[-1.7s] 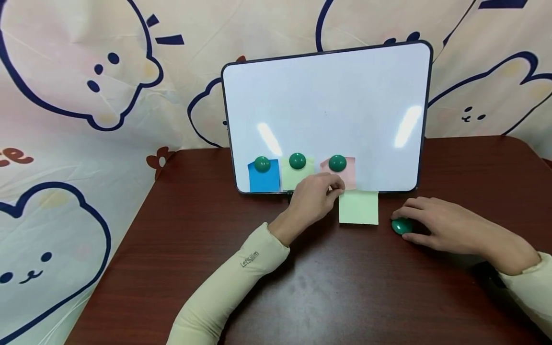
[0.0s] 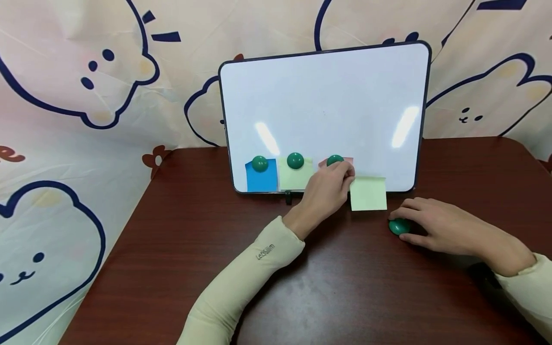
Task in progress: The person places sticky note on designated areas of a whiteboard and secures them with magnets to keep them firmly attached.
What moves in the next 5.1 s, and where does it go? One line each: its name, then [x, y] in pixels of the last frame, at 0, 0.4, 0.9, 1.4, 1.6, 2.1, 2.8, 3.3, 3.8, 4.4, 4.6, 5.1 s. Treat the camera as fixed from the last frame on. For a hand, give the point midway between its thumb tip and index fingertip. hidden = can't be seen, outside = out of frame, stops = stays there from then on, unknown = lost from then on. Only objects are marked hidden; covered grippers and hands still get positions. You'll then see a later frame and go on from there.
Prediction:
light green sticky note: [368, 194] [370, 188] [374, 179] [382, 176] stops
round green magnet: [399, 226] [399, 226] [399, 226] [399, 226] [399, 226] [399, 226] [399, 226] [397, 221] [397, 214] [400, 207] [400, 205] [397, 196]
left hand: [347, 178] [349, 172] [354, 164] [361, 160] stops
right hand: [390, 230] [390, 230] [389, 231] [389, 230] [389, 230] [389, 230] [388, 231] [387, 225] [391, 217] [392, 211] [394, 209] [394, 198]

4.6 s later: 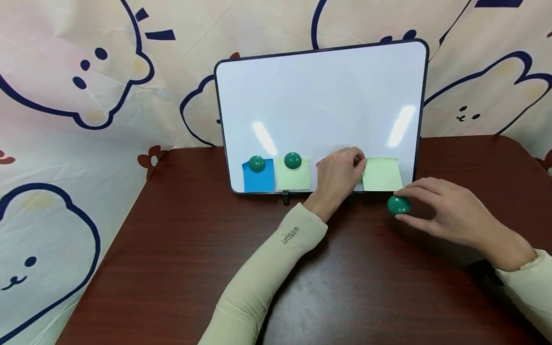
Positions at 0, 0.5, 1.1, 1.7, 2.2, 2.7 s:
round green magnet: [398, 205] [395, 195] [391, 184] [385, 178] [381, 167] [378, 161]
right hand: [392, 209] [392, 198] [386, 188] [380, 181] [374, 170] [374, 164]

